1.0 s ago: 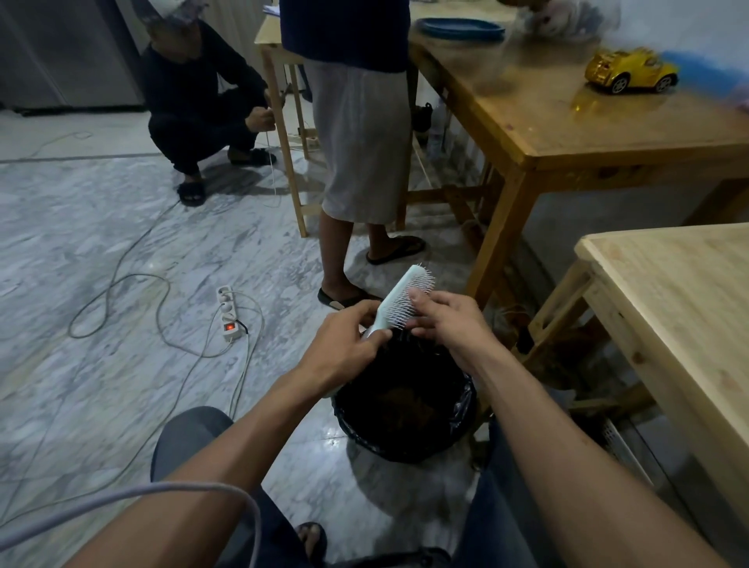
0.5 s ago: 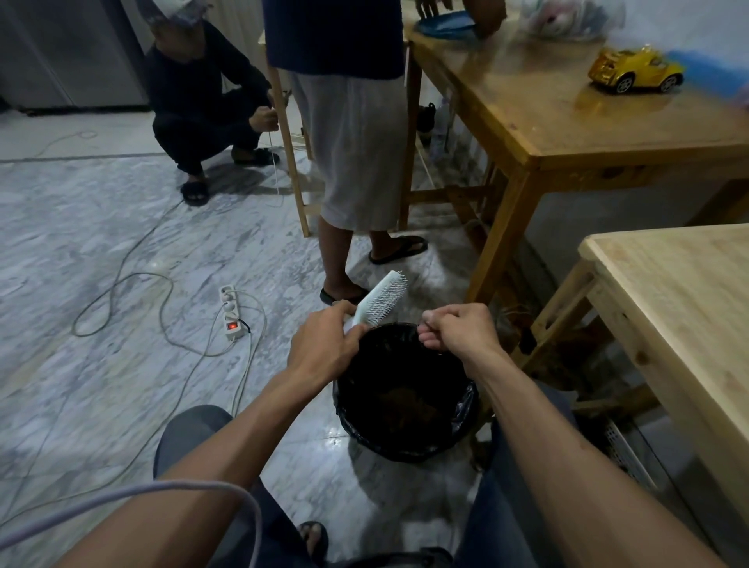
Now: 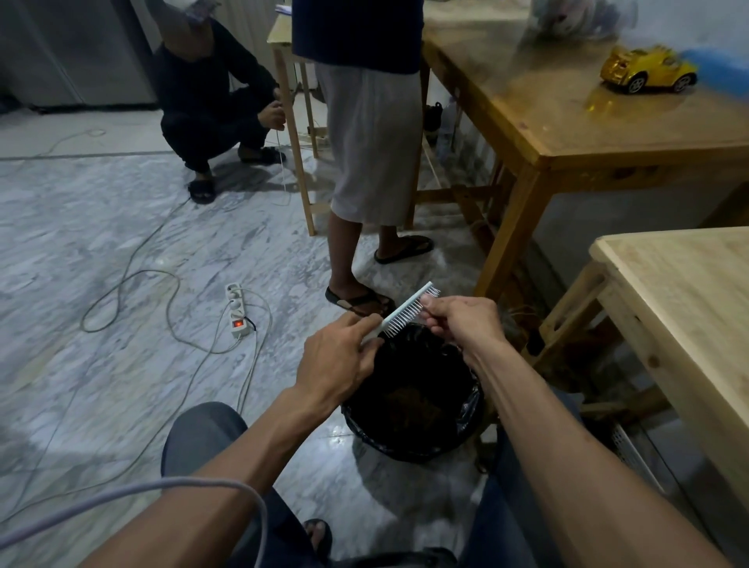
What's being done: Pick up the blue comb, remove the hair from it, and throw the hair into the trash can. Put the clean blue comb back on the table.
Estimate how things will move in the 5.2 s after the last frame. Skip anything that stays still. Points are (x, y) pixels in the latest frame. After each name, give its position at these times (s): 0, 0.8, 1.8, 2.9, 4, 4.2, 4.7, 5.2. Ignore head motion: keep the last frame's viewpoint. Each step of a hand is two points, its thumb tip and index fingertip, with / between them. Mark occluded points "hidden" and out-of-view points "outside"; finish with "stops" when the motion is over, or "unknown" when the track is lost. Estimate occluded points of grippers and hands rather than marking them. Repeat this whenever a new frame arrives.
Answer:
light blue comb: (401, 315) (363, 304) (398, 297) (380, 315) (618, 221) (731, 236) outside outside
left hand: (379, 338)/(382, 318) (350, 323)/(352, 311) (378, 316)/(381, 302) (368, 328)/(361, 320) (580, 272)/(576, 246) (686, 287)/(677, 255) outside outside
right hand: (422, 300)/(422, 310) (446, 346)/(435, 344) (418, 298)/(417, 308) (438, 298)/(447, 332) (657, 206)/(638, 215) outside outside outside

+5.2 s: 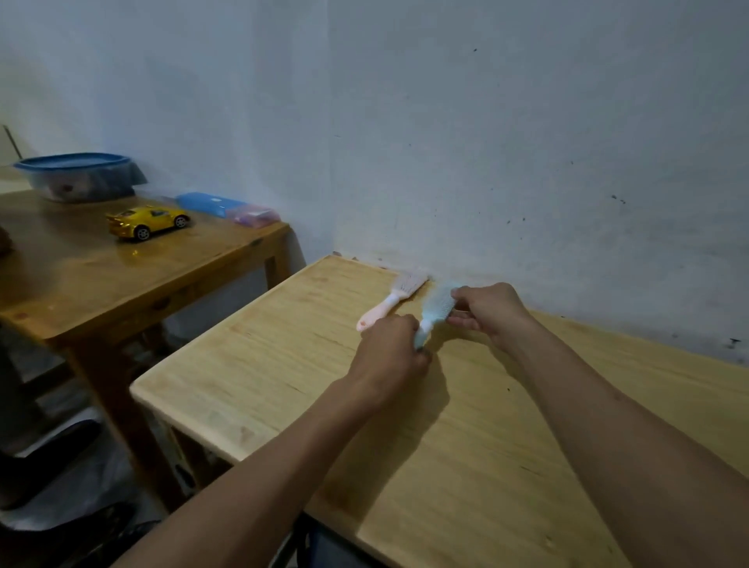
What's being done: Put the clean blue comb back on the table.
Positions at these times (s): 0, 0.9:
light blue comb: (433, 312) (443, 299)
left hand: (423, 346)/(418, 346) (438, 318)/(433, 323)
right hand: (453, 298)/(454, 303) (460, 279)/(460, 300)

